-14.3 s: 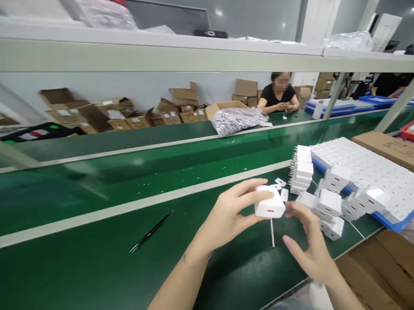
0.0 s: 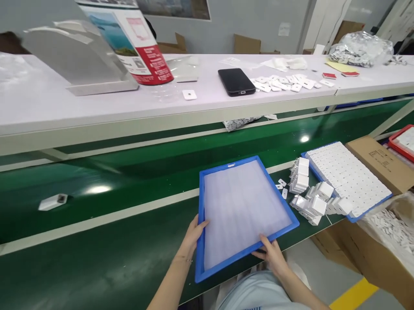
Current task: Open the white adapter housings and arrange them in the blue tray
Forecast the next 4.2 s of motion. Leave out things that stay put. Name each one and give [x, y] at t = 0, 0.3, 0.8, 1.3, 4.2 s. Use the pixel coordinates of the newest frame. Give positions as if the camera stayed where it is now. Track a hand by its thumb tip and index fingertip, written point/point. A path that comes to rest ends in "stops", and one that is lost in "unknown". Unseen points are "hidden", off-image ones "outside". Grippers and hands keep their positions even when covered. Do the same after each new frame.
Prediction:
silver craft knife: [274, 209] [274, 209] [291, 220] [271, 209] [160, 249]
blue tray with white liner: [243, 214] [228, 212] [240, 212] [255, 220] [260, 210]
left hand: [208, 217]/[205, 210] [198, 208]/[195, 201] [212, 210]/[209, 199] [224, 231]/[223, 225] [351, 260]/[313, 219]
right hand: [261, 234]/[259, 235] [276, 233]/[278, 233] [291, 226]/[294, 228] [270, 215]/[273, 218] unknown

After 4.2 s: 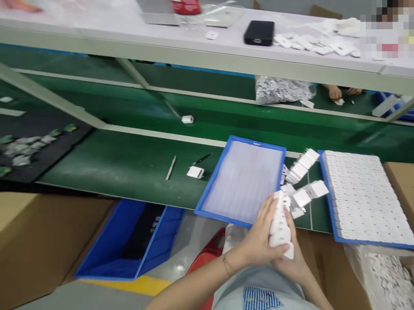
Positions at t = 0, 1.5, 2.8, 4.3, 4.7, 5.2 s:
long stack of white adapter housings: [281, 226] [210, 197] [212, 195] [204, 200] stops
white power adapter: [188, 120] [188, 120] [195, 130] [199, 173] [199, 173] hidden
short stack of white adapter housings: hidden hidden hidden [295, 202] [248, 191] [218, 172]
left hand: [285, 250]/[276, 200] [212, 217]/[204, 195] [207, 210]/[204, 196] [297, 200]/[294, 197] [241, 199]/[240, 183] [200, 173]/[208, 173]

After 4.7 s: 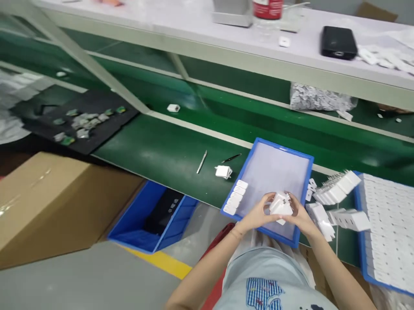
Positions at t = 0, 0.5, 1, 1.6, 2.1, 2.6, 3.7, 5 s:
short stack of white adapter housings: [281, 205] [245, 174] [245, 173] [245, 180] [250, 172] [248, 170] [242, 172] [242, 172]
white power adapter: [173, 108] [173, 108] [173, 108] [173, 108] [173, 108] [173, 108] [173, 108] [221, 112]
left hand: [279, 216]/[275, 195] [233, 175]/[238, 175] [236, 182]/[241, 179] [249, 181]/[247, 176] [253, 174]/[253, 168] [256, 166]/[257, 165] unknown
right hand: [281, 214]/[286, 193] [243, 177]/[249, 166] [242, 178]/[243, 168] [246, 182]/[241, 176] [247, 174]/[246, 169] [246, 171]/[248, 170] [253, 174]/[257, 169] [248, 184]/[251, 177]

